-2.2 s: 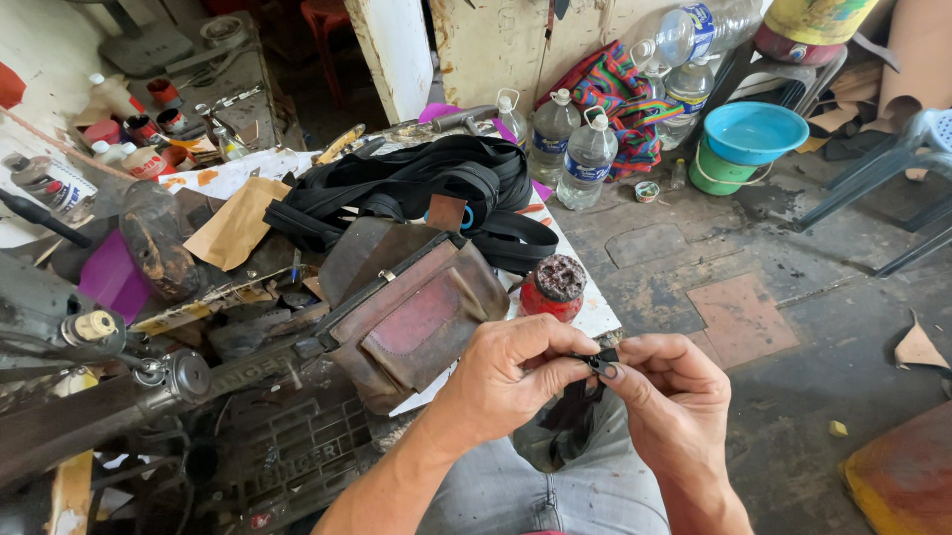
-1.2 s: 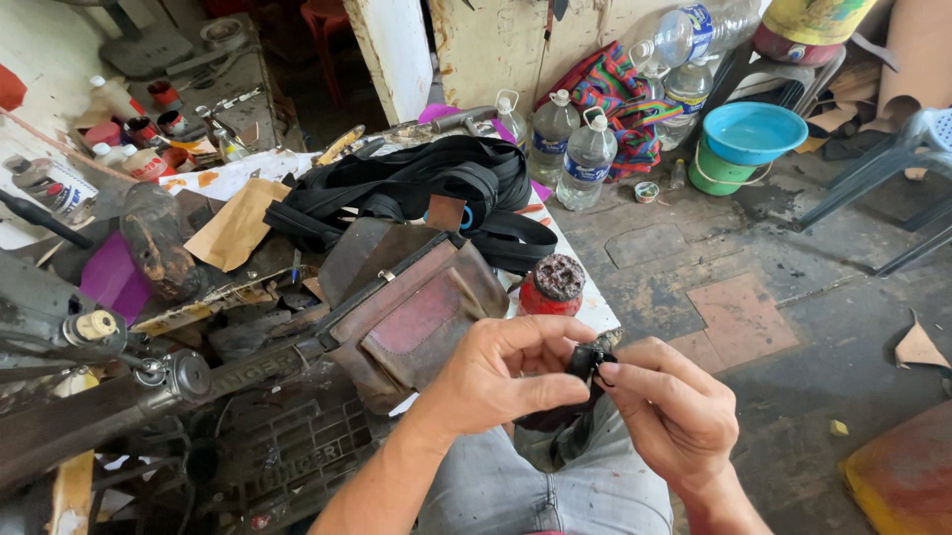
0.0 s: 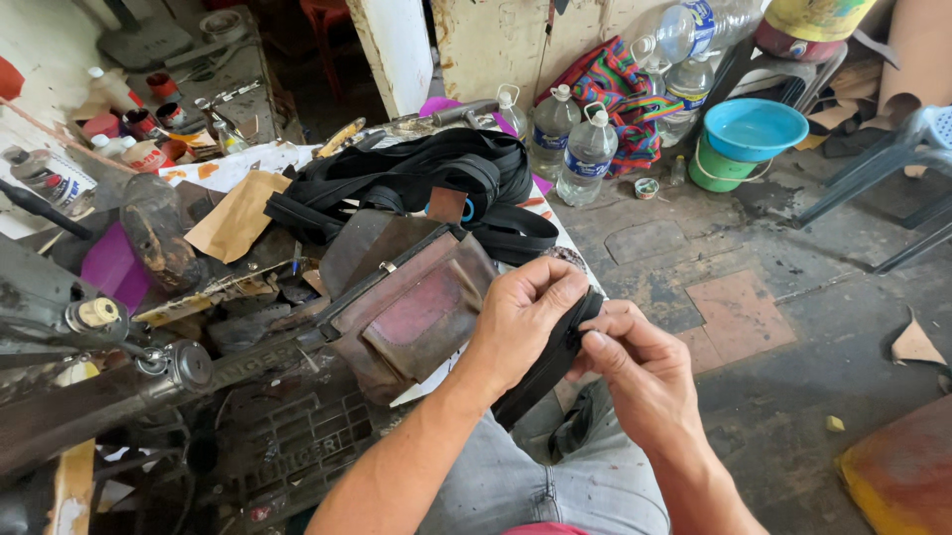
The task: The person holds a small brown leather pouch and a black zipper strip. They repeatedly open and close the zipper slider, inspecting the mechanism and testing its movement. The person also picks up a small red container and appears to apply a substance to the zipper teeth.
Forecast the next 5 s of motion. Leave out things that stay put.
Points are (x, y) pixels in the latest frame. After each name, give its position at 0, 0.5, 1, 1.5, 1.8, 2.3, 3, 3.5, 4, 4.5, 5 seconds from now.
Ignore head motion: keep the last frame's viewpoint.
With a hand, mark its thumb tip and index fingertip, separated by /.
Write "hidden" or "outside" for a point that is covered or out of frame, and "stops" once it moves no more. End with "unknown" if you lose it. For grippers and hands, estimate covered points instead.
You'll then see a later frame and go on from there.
black zipper strip: (553, 361) (573, 369) (569, 357) (567, 353) (568, 355) (573, 354) (579, 359) (577, 379) (577, 379) (579, 385) (579, 392)
left hand: (581, 278)/(586, 295) (581, 363)/(575, 285) (567, 360)/(562, 290) (563, 361)/(556, 297) (566, 367)/(556, 301) (572, 373)/(563, 303) (575, 371)/(573, 322) (574, 378)/(569, 314) (588, 346)/(592, 320) (591, 350)/(603, 327) (598, 357)/(602, 328)
right hand: (591, 339)/(584, 335) (597, 318)/(596, 305) (600, 331)/(598, 318) (593, 342)/(594, 328) (594, 345)/(599, 330) (602, 324)/(606, 312) (604, 321)/(609, 311) (603, 329)/(607, 321) (608, 352)/(612, 348) (605, 357)/(609, 355) (613, 358)/(614, 356)

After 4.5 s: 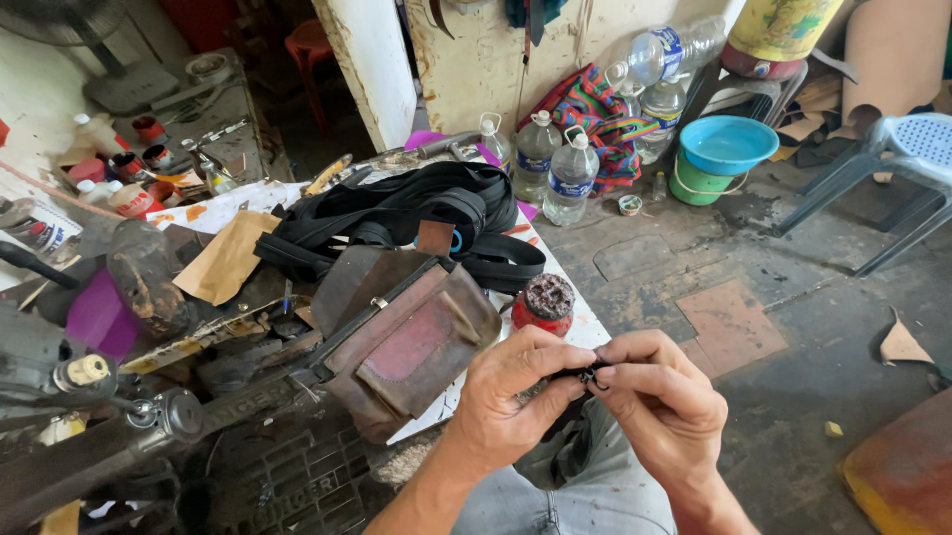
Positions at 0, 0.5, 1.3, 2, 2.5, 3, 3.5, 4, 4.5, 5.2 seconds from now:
right hand: (597, 383)/(601, 381) (605, 384)/(606, 382) (607, 386)/(611, 383) (608, 383)/(617, 382) (618, 380)/(637, 361) (617, 377)/(641, 359) (617, 367)/(638, 350) stops

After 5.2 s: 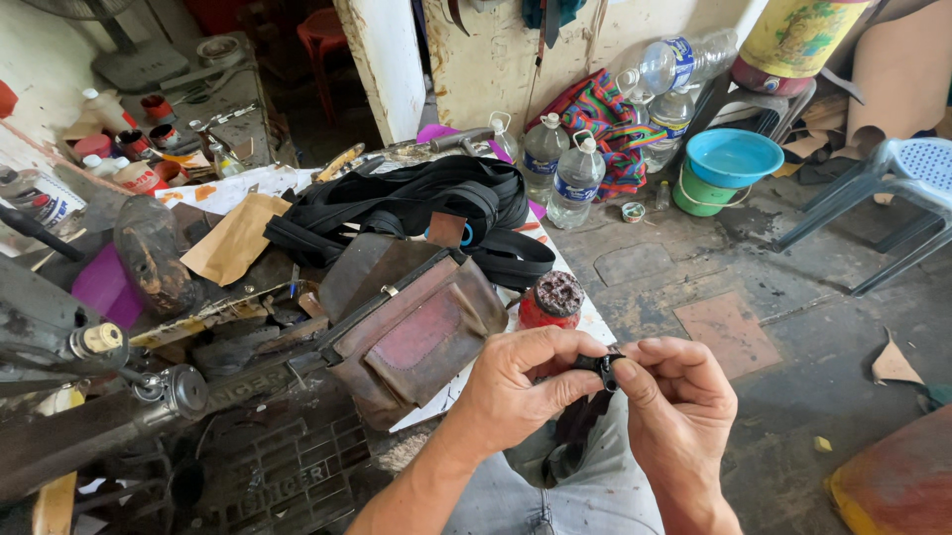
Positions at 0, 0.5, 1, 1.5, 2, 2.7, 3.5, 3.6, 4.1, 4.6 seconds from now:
black zipper strip: (586, 410) (589, 407) (590, 402) (586, 389) (583, 392) (574, 395) (569, 393) (569, 392) (565, 391) (561, 379)
left hand: (602, 383)/(602, 354) (592, 377)/(606, 351) (590, 365)/(597, 353) (584, 361)/(593, 328) (577, 336)/(577, 347) (567, 328)/(569, 339) (565, 328)/(564, 343) (565, 327)/(564, 345) (560, 318)/(563, 331) (562, 294)/(560, 311)
right hand: (621, 370)/(648, 351) (622, 368)/(649, 349) (617, 358)/(640, 347) (596, 360)/(604, 377) (592, 360)/(600, 378) (592, 354)/(595, 374) (589, 351)/(588, 371) (589, 353)/(588, 372) (583, 361)/(583, 378) (591, 360)/(587, 373)

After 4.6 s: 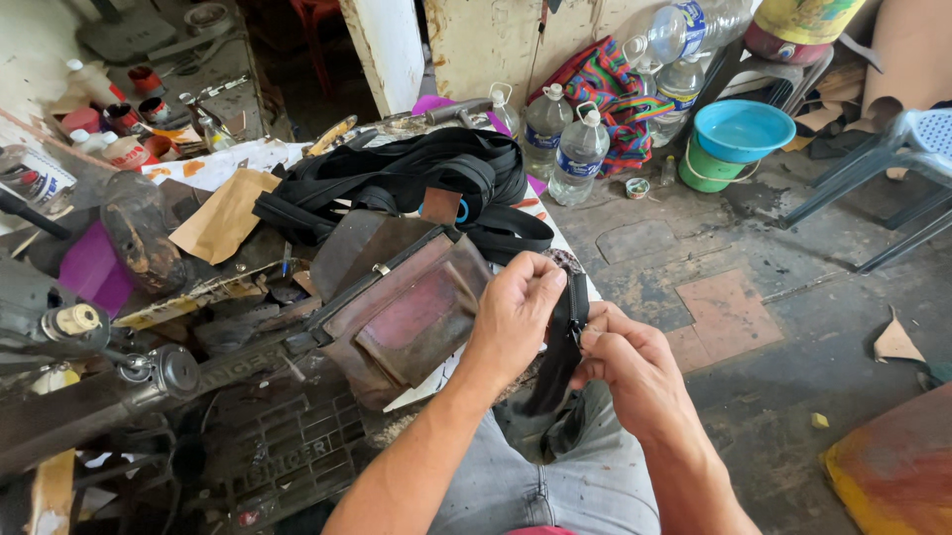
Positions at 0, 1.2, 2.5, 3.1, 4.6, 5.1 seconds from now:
black zipper strip: (558, 361) (569, 361) (573, 376) (569, 383) stops
left hand: (560, 274)/(558, 292) (589, 372)/(582, 284) (591, 354)/(595, 325) (588, 352)/(585, 325) (594, 354)/(600, 321) (593, 354)/(596, 325)
right hand: (590, 342)/(585, 355) (594, 332)/(595, 330) (608, 342)/(618, 348) (607, 351)/(606, 353) stops

